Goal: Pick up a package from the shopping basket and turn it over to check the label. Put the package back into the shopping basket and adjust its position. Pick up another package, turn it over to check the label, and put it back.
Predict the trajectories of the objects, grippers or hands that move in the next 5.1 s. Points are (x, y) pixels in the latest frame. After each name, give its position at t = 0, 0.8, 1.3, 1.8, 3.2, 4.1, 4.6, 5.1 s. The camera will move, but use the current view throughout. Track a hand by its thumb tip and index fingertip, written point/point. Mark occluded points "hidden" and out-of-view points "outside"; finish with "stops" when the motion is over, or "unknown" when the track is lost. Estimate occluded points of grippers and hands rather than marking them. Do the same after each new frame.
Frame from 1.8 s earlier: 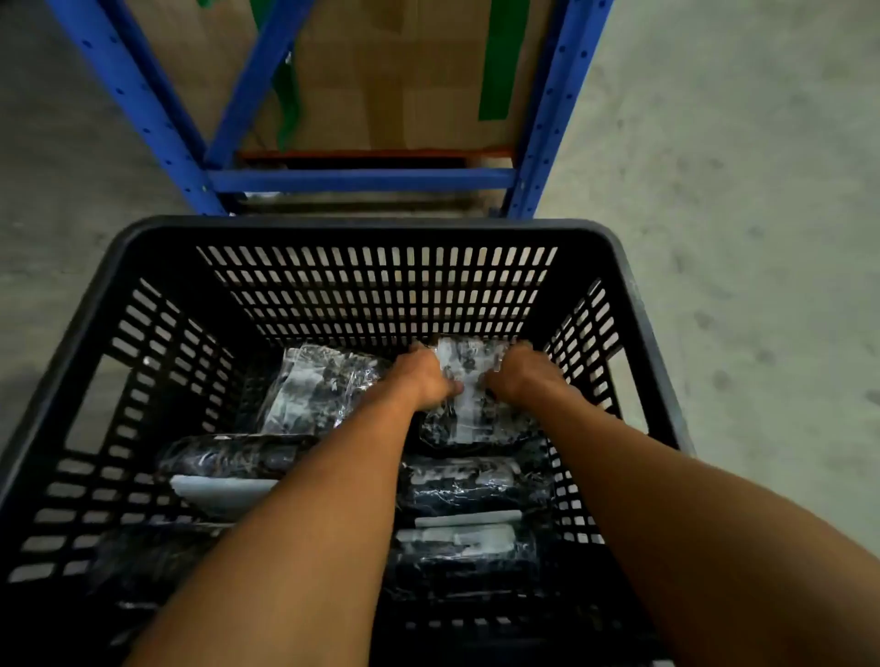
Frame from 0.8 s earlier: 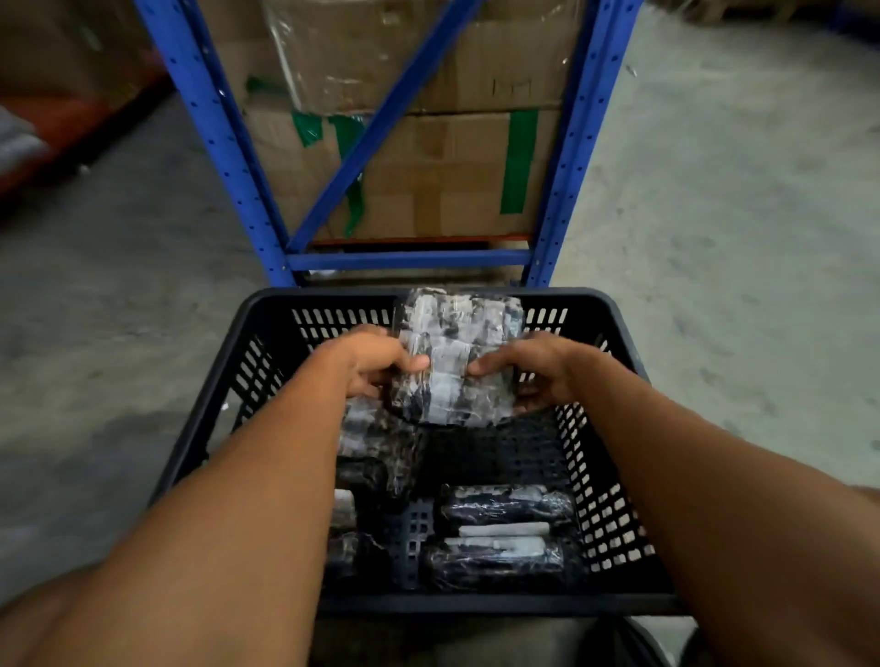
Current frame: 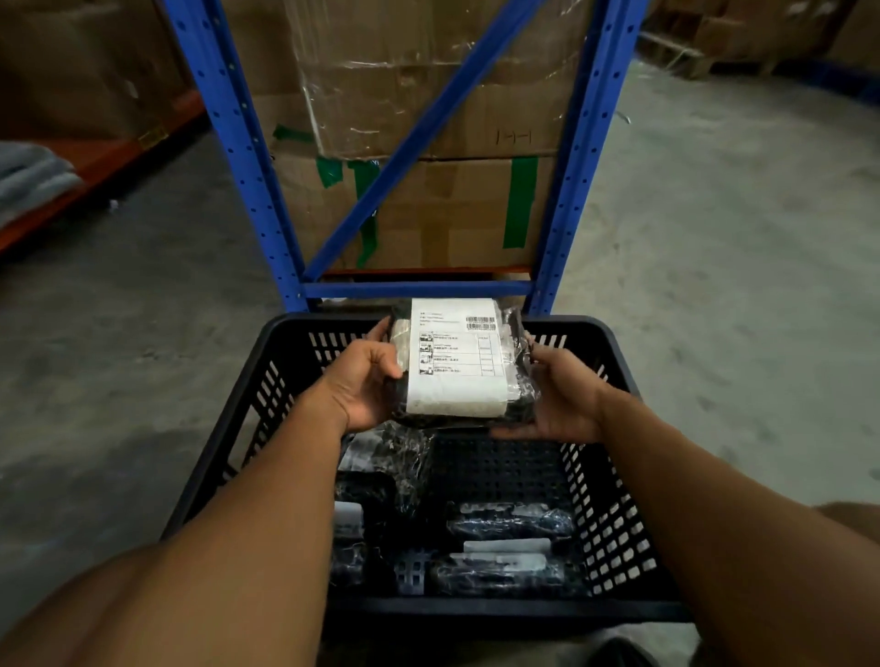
plastic-wrapped package with white label: (461, 362) (497, 435) (494, 451) (496, 451) (504, 476) stops
plastic-wrapped package with white label: (509, 527) (509, 527) (509, 527) (509, 527) (485, 369) (502, 429) (509, 430) (512, 438)
plastic-wrapped package with white label: (500, 573) (500, 573) (500, 573) (500, 573) (500, 573) (500, 573) (500, 573) (493, 540)
left hand: (400, 380)/(424, 323) (469, 454)/(451, 428) (469, 459)/(450, 459) (470, 470)/(448, 472) (450, 400)/(446, 401) (471, 476)/(451, 415) (469, 490)/(446, 481) (467, 515)/(446, 538)
right hand: (519, 340)/(482, 372) (508, 454)/(517, 439) (507, 455)/(539, 455) (504, 472)/(533, 471) (518, 373)/(525, 385) (516, 464)/(541, 448) (524, 474)/(551, 477) (519, 538)/(529, 552)

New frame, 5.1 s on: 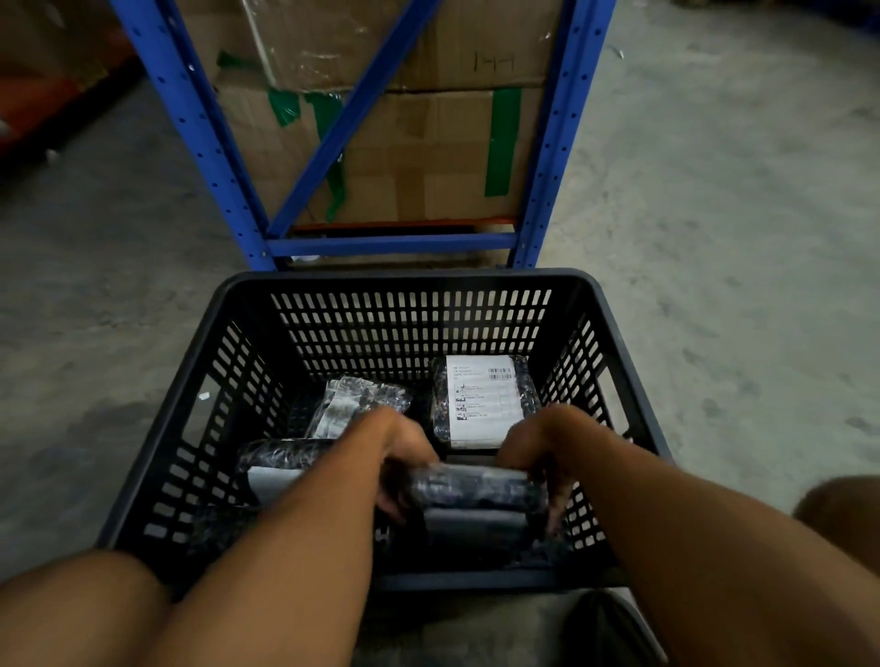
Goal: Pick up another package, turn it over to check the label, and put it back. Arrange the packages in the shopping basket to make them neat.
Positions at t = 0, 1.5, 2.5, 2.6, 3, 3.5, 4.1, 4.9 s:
plastic-wrapped package with white label: (473, 506) (483, 379) stops
plastic-wrapped package with white label: (357, 407) (357, 407) (338, 407) (342, 406) (341, 402) (314, 390) (318, 390) (318, 403)
left hand: (446, 482)/(424, 505) (464, 400)/(438, 389) (307, 391)/(295, 386) (307, 393)/(288, 376) (338, 464)/(292, 424) (283, 386)/(298, 387) (301, 372)/(293, 365) (329, 440)/(303, 412)
right hand: (500, 504)/(510, 516) (503, 396)/(525, 386) (361, 407)/(390, 408) (361, 412)/(398, 410) (354, 440)/(364, 433) (361, 356)/(405, 371) (368, 377)/(397, 371) (367, 430)/(386, 427)

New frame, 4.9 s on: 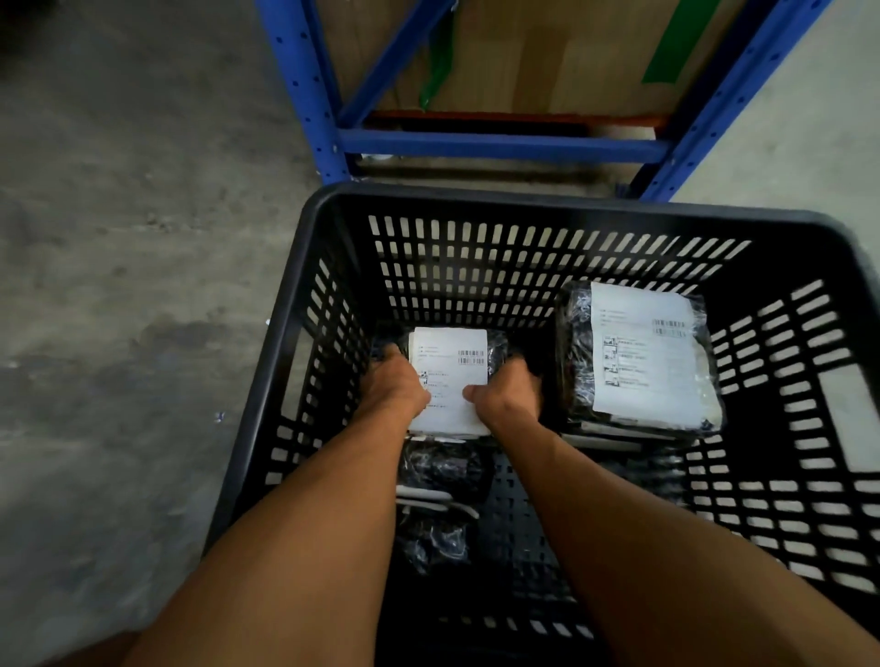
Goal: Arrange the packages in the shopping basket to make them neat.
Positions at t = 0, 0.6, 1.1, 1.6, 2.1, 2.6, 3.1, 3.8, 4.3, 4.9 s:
plastic-wrapped package with white label: (448, 381) (449, 453) stops
plastic-wrapped package with white label: (440, 474) (432, 492) (454, 495) (495, 332) (456, 412) (449, 364) (450, 368) (506, 345) stops
plastic-wrapped package with white label: (433, 538) (433, 538) (433, 538) (433, 538) (433, 538) (433, 538) (433, 538) (451, 473) (495, 361) (450, 337)
left hand: (421, 395)/(388, 357) (415, 419)/(393, 404) (461, 347)/(399, 360) (464, 249)/(454, 276) (468, 408)/(424, 385) (440, 359)/(411, 336) (446, 363)/(373, 348) (466, 371)/(407, 417) (487, 364)/(456, 334) (429, 336)/(411, 308)
right hand: (469, 390)/(487, 386) (447, 419)/(478, 438) (464, 356)/(473, 395) (562, 195)/(555, 273) (453, 394)/(481, 377) (458, 376)/(481, 372) (454, 386)/(488, 399) (480, 382)/(458, 395) (556, 267)/(527, 315) (464, 332)/(495, 343)

